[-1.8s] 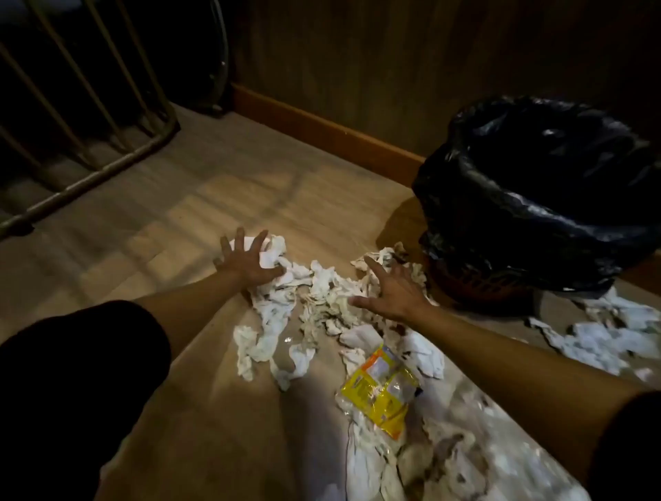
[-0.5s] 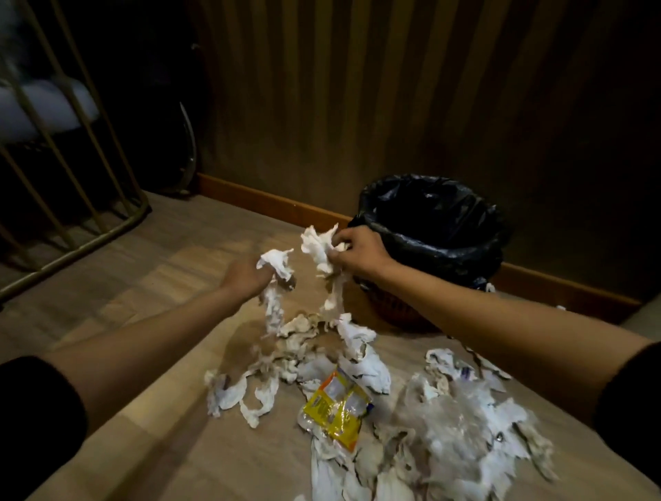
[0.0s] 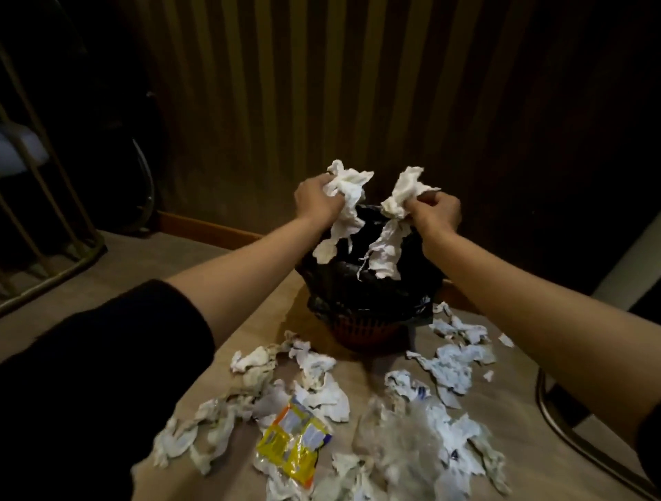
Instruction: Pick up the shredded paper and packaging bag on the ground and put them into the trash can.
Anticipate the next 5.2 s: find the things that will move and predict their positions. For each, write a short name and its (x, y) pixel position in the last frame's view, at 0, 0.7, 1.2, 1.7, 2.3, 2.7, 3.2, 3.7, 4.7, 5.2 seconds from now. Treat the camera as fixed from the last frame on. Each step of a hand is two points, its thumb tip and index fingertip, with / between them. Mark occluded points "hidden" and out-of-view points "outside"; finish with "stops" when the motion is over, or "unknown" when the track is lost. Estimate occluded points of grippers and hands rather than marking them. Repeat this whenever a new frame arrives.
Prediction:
yellow packaging bag with tissue: (294, 442) (294, 442) (294, 442) (294, 442) (294, 442) (294, 442) (291, 428) (334, 405) (312, 357) (358, 232)
wad of shredded tissue: (243, 387) (243, 387) (243, 387) (241, 392) (249, 384) (236, 404) (236, 408) (245, 401) (265, 360) (299, 237)
left hand: (341, 196)/(334, 178) (311, 257)/(319, 241) (212, 405)/(219, 357) (198, 428)/(229, 362) (263, 417)/(272, 361) (224, 414)/(233, 403) (217, 456)/(239, 397) (215, 443)/(240, 393) (255, 365)/(257, 345) (299, 247)/(295, 228)
right hand: (406, 201)/(410, 201) (385, 233)/(384, 223) (288, 343)/(280, 321) (312, 376)/(283, 343) (312, 367)/(288, 329) (291, 372)/(292, 364) (298, 408)/(294, 393) (337, 381)/(333, 372) (326, 343)/(328, 326) (374, 238)/(382, 231)

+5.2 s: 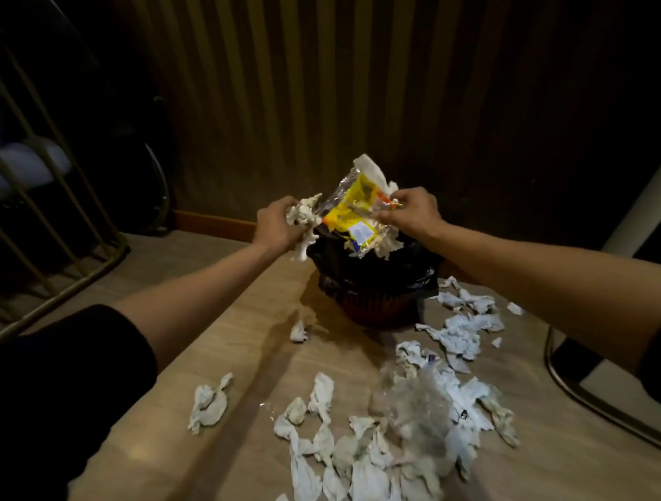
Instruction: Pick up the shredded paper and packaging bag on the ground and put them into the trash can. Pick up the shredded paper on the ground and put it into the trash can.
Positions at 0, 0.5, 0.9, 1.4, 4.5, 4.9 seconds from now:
yellow packaging bag with tissue: (357, 210) (414, 197) (376, 226) hidden hidden hidden
wad of shredded tissue: (305, 220) (377, 215) hidden hidden hidden hidden
bunch of white tissue strips: (308, 470) (308, 470) (308, 470) (308, 470) hidden (376, 489)
bunch of off-white tissue strips: (367, 463) (367, 463) (367, 463) (367, 463) hidden (387, 361)
left hand: (304, 228)/(300, 211) (383, 225)/(367, 194) (330, 228)/(323, 217) (243, 336)/(241, 324) unknown
right hand: (373, 214)/(381, 207) (430, 202)/(435, 193) (396, 208)/(402, 185) (317, 257)/(312, 246) unknown

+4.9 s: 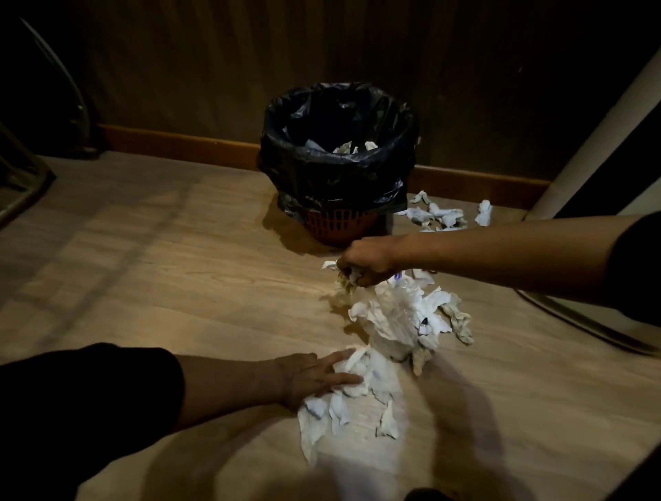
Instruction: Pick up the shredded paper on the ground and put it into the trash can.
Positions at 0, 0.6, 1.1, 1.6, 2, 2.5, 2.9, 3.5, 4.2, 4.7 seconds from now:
bunch of white tissue strips: (341, 390) (294, 336) (274, 165) (295, 120) (336, 86) (348, 147) stops
bunch of off-white tissue strips: (351, 279) (335, 232) (340, 116) (358, 120) (353, 145) hidden hidden hidden hidden hidden
clear plastic bag: (393, 316) (393, 316) (393, 316) (393, 316) (393, 316) (393, 316) (393, 316) (386, 323) (367, 341) (367, 357)
bunch of white and beige tissue: (442, 317) (442, 317) (442, 317) (442, 317) (442, 317) (442, 317) (442, 317) (442, 317) (426, 331) (434, 302)
left hand: (307, 405)/(362, 375) (279, 330)/(282, 318) (260, 173)/(258, 160) (279, 126)/(266, 109) (324, 98)/(313, 72) (347, 126)/(356, 120) (365, 282)/(391, 258) (387, 332)/(396, 306) (359, 343)/(378, 316) (408, 392)/(371, 335)
right hand: (362, 281)/(354, 275) (335, 237)/(329, 224) (342, 82)/(352, 72) (369, 79)/(370, 66) (418, 109)/(410, 111) (458, 212)/(454, 201) (471, 244)/(465, 228) (485, 290)/(486, 280) (440, 335)/(428, 320) (440, 299)/(436, 291)

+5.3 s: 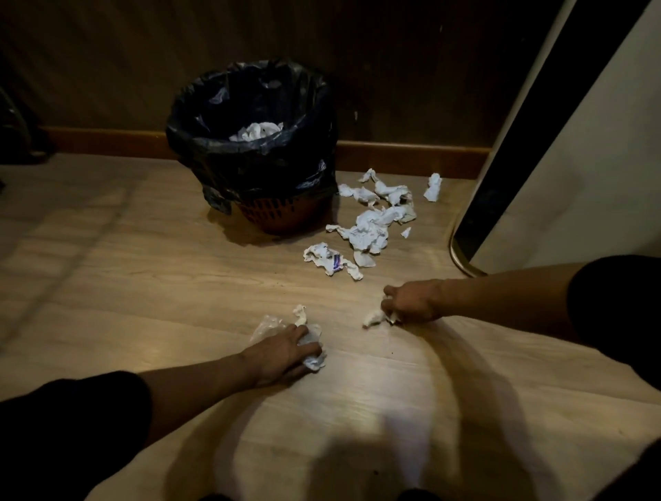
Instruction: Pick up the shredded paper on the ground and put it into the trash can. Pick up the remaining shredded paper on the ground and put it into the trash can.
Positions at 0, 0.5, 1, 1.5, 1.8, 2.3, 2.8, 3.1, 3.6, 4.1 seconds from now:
clear plastic bag: (291, 338) (310, 260) (316, 263) (323, 276) (315, 237) (253, 92) (247, 126) (240, 123) stops
bunch of white and beige tissue: (384, 312) (392, 256) (370, 251) (390, 248) (395, 226) (386, 188) (385, 155) (333, 66) (276, 120) (276, 120)
paper scraps with purple-printed piece: (329, 259) (342, 268) (347, 270) (338, 275) (333, 236) (344, 247) stops
left hand: (315, 363)/(318, 351) (329, 276)/(332, 229) (342, 281)/(345, 254) (332, 283)/(332, 265) (321, 243)/(327, 217) (274, 91)/(269, 51) (247, 110)/(245, 73) (206, 91)/(203, 82) (174, 125)/(173, 123) (286, 167)/(285, 163)
right hand: (402, 318)/(388, 309) (407, 252)/(394, 235) (376, 262)/(365, 247) (405, 257)/(396, 244) (416, 238)/(408, 225) (384, 196)/(385, 173) (367, 165)/(376, 143) (297, 67)/(311, 48) (240, 77)/(276, 54) (368, 113)/(377, 105)

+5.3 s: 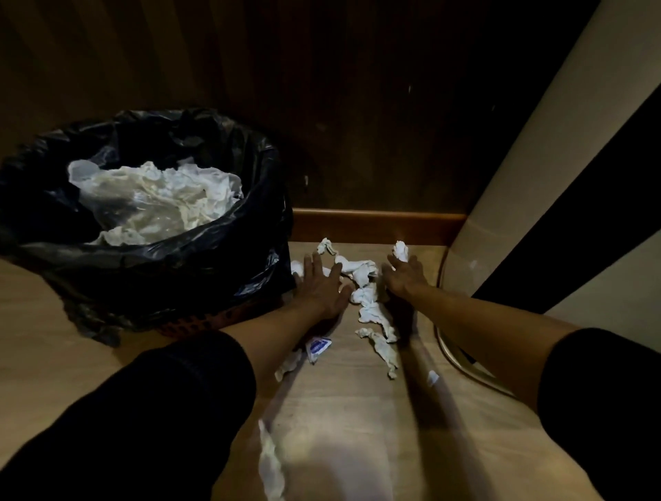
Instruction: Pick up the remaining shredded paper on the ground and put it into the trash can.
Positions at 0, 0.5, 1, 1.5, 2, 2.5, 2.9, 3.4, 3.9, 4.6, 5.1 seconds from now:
paper scraps with purple-printed piece: (310, 351) (328, 314) (314, 362) (310, 380) (296, 406) (309, 411) (309, 369) (329, 368) (336, 331) (340, 298) (356, 308)
bunch of white paper scraps: (372, 305) (372, 305) (374, 319) (385, 333) (378, 337) (395, 322) (378, 317) (389, 325) (426, 376) (423, 370) (421, 371)
left hand: (350, 285)/(338, 261) (350, 323)/(335, 301) (321, 376)/(322, 341) (324, 425)/(315, 361) outside/(300, 400) (299, 419)/(298, 403) (310, 373)/(303, 343) (334, 370)/(332, 357) (343, 338)/(339, 311) (352, 296)/(342, 252) (364, 311)/(356, 304)
right hand: (385, 267)/(389, 255) (379, 243)/(381, 251) (323, 267)/(319, 245) (371, 304)/(377, 290) (386, 361)/(373, 309) (394, 310)/(396, 277) (358, 313)/(357, 279) (383, 311)/(382, 301) (438, 386)/(433, 373) (439, 378)/(426, 375) (443, 385)/(429, 377)

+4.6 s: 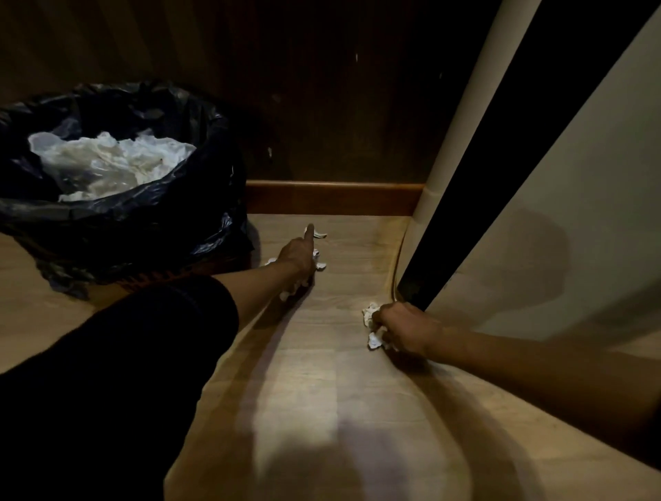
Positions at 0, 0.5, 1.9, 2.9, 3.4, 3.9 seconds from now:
paper scraps with purple-printed piece: (308, 265) (321, 275) (165, 158) (92, 168) stops
bunch of white paper scraps: (376, 326) (374, 327) (286, 183) (153, 164) stops
small white paper strip: hidden hidden (268, 342) (268, 342) (270, 332) (281, 358)
left hand: (316, 263)/(307, 222) (325, 275)/(318, 269) (135, 147)/(132, 132) (84, 286)/(107, 270) (160, 349)/(177, 334) (167, 364)/(188, 340)
right hand: (389, 332)/(378, 330) (391, 338)/(380, 331) (271, 192)/(270, 170) (272, 188)/(270, 180) (298, 333)/(291, 325) (303, 344)/(303, 332)

